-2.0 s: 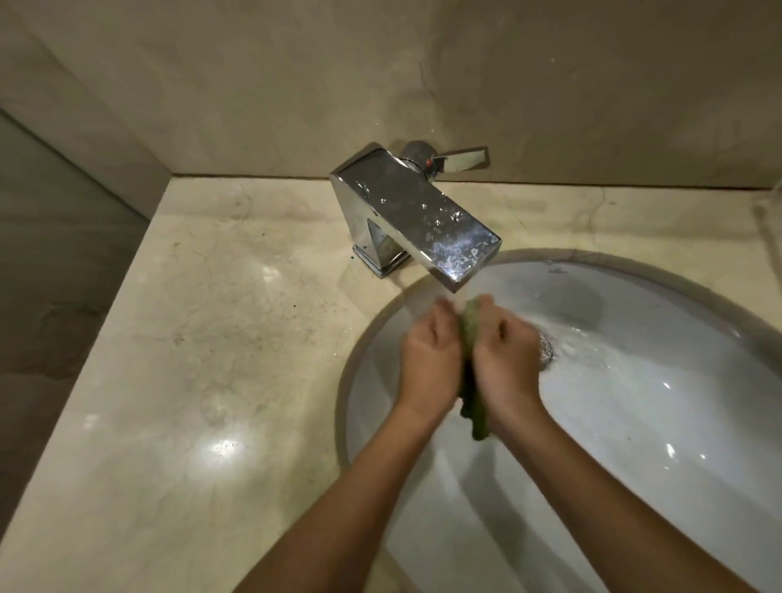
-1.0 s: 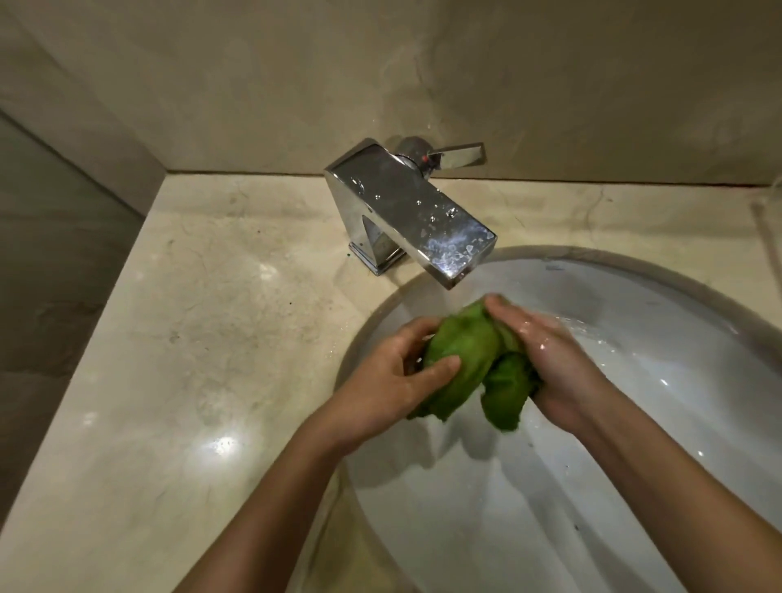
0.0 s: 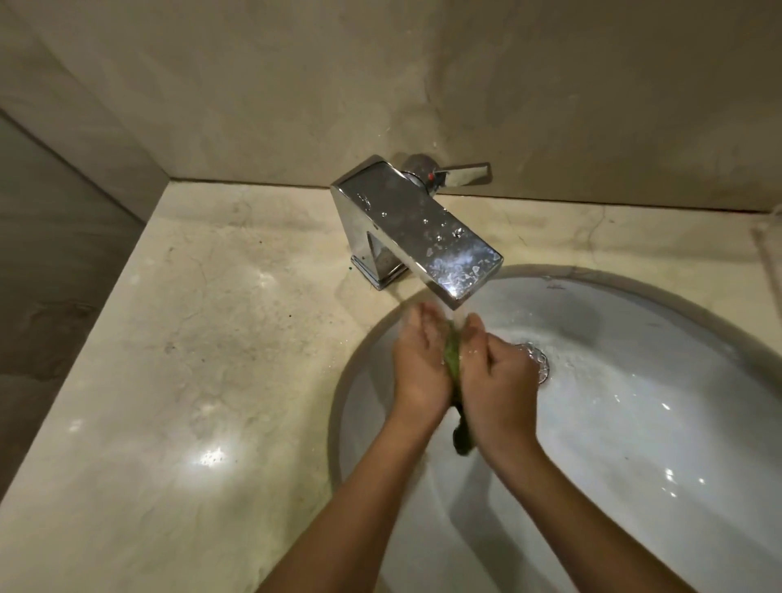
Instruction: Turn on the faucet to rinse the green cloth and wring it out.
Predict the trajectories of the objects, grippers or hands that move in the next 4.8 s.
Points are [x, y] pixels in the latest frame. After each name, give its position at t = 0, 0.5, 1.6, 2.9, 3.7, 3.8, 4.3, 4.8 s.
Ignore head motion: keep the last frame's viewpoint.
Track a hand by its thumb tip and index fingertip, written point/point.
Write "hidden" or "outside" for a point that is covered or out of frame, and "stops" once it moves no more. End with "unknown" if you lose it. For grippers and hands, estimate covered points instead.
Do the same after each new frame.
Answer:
bright green cloth: [455, 373] [441, 378] [452, 391] [463, 364] [457, 360] [440, 381] [436, 380] [492, 385]
left hand: [443, 311]/[452, 321] [424, 294]/[438, 310] [421, 288]/[445, 303] [441, 308]/[454, 335] [436, 306]/[451, 327] [423, 306]/[435, 323] [416, 297]/[433, 330] [440, 366]/[429, 362]
right hand: [473, 308]/[469, 370] [461, 308]/[454, 368] [468, 307]/[465, 367] [484, 292]/[468, 347] [467, 291]/[462, 343] [453, 306]/[445, 351] [443, 331]/[442, 372] [476, 334]/[454, 346]

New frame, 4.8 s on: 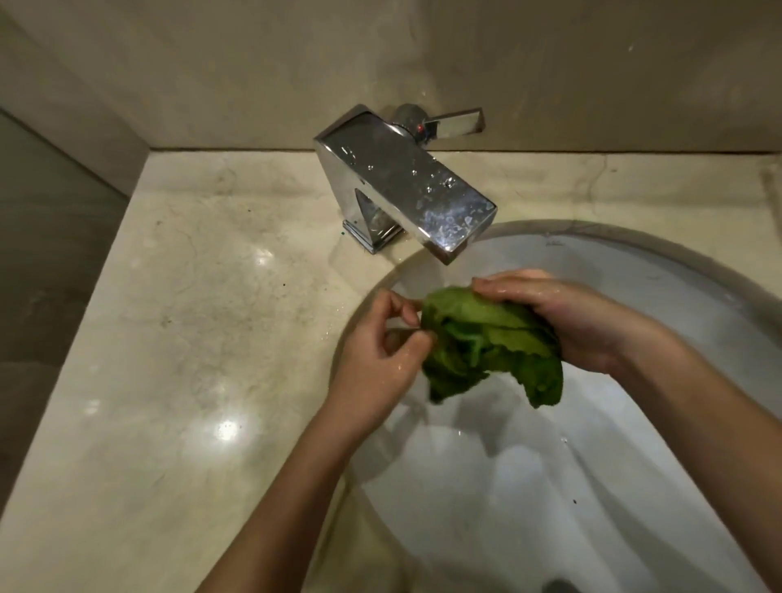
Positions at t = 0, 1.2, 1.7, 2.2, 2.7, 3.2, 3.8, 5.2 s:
bright green cloth: [489, 342] [464, 324] [456, 329] [464, 319] [451, 339] [469, 347] [469, 347] [454, 346]
left hand: [436, 326]/[425, 323] [427, 270]/[451, 303] [417, 260]/[451, 292] [438, 305]/[434, 316] [417, 269]/[453, 287] [437, 279]/[472, 296] [445, 271]/[483, 299] [437, 279]/[461, 302]
right hand: [471, 291]/[451, 306] [476, 245]/[468, 295] [469, 252]/[459, 308] [496, 268]/[466, 276] [457, 253]/[456, 300] [475, 251]/[467, 302] [473, 241]/[463, 291] [468, 272]/[465, 306]

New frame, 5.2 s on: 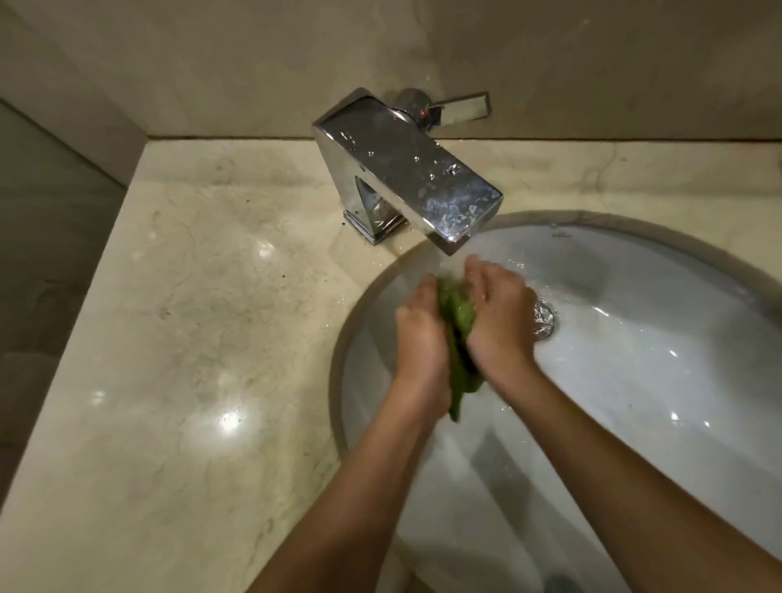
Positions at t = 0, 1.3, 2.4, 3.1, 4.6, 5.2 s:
bright green cloth: [457, 340] [508, 300] [430, 304] [462, 358] [446, 333] [439, 308]
left hand: [440, 271]/[464, 295] [416, 278]/[436, 273] [407, 253]/[443, 277] [447, 275]/[484, 294] [432, 286]/[459, 294] [448, 293]/[437, 281]
right hand: [472, 264]/[469, 299] [565, 221]/[524, 232] [443, 267]/[435, 305] [459, 246]/[458, 282] [458, 250]/[457, 296] [511, 269]/[449, 291]

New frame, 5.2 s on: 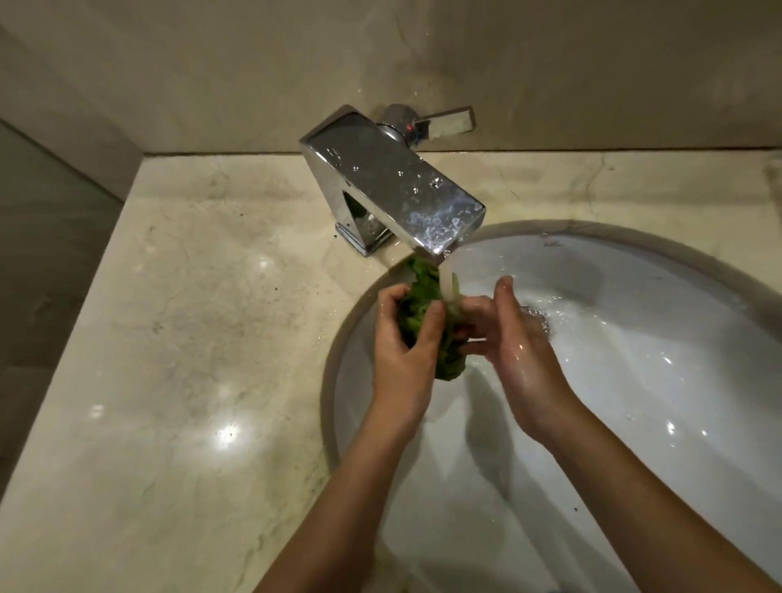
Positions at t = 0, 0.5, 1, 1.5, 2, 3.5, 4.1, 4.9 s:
bright green cloth: [430, 318] [439, 305] [440, 311] [494, 335] [604, 389] [757, 458] outside [653, 415]
chrome faucet lever handle: [446, 123] [445, 125] [441, 139] stops
left hand: [439, 303]/[427, 292] [457, 299]/[441, 274] [456, 310]/[435, 270] [508, 363]/[486, 283] [566, 476]/[551, 403] [710, 485]/[676, 409] [697, 424]/[713, 360] [724, 468]/[688, 476]
right hand: [501, 279]/[440, 302] [457, 111]/[432, 109] [498, 107]/[438, 124] [505, 307]/[496, 310] [677, 334]/[621, 320] outside outside/[732, 576] [690, 346]/[694, 365]

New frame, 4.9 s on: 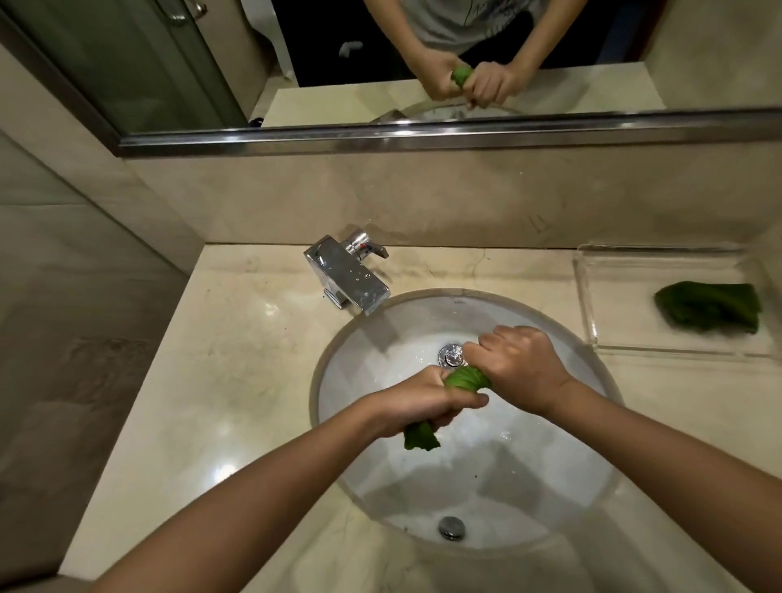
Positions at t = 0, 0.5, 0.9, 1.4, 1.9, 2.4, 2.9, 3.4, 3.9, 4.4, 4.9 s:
bright green cloth: [459, 384] [466, 376] [480, 400] [463, 380] [460, 365] [450, 386] [455, 399] [477, 447] [467, 417] [461, 414] [461, 394]
left hand: [482, 404]/[453, 400] [441, 376]/[447, 359] [459, 386]/[451, 362] [477, 412]/[446, 413] [475, 388]/[458, 353] [460, 415]/[453, 355] [458, 419]/[459, 398] [435, 415]/[457, 399] [465, 436]/[442, 430] [487, 457]/[453, 433] [452, 403]/[452, 373]
right hand: [488, 354]/[484, 362] [479, 335]/[472, 376] [477, 406]/[453, 426] [483, 358]/[487, 365] [450, 380]/[469, 364] [482, 329]/[448, 359] [455, 423]/[472, 401] [479, 494]/[476, 486] [479, 416]/[479, 408] [480, 376]/[482, 390] [466, 435]/[472, 393]

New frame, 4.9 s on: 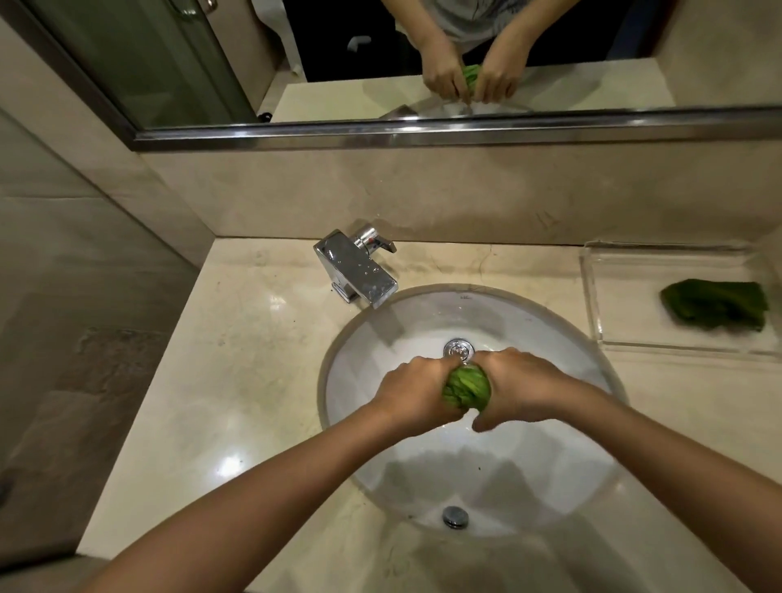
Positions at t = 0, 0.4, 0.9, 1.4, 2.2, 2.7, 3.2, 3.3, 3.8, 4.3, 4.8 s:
bright green cloth: [467, 386] [490, 388] [470, 381] [460, 379] [487, 382] [460, 380] [463, 377] [462, 374] [473, 359] [476, 364] [464, 382]
left hand: [458, 395]/[458, 366] [464, 344]/[476, 343] [461, 380]/[448, 384] [460, 411]/[441, 390] [448, 348]/[448, 351] [447, 397]/[439, 393] [458, 410]/[444, 388] [460, 407]/[446, 387] [455, 366]/[451, 351] [432, 364]/[432, 367] [454, 378]/[457, 371]
right hand: [471, 426]/[478, 385] [481, 341]/[455, 417] [480, 395]/[485, 383] [496, 375]/[483, 371] [477, 354]/[461, 422] [472, 377]/[480, 375] [492, 376]/[491, 372] [489, 372]/[490, 369] [448, 391]/[450, 369] [494, 365]/[479, 350] [472, 372]/[472, 371]

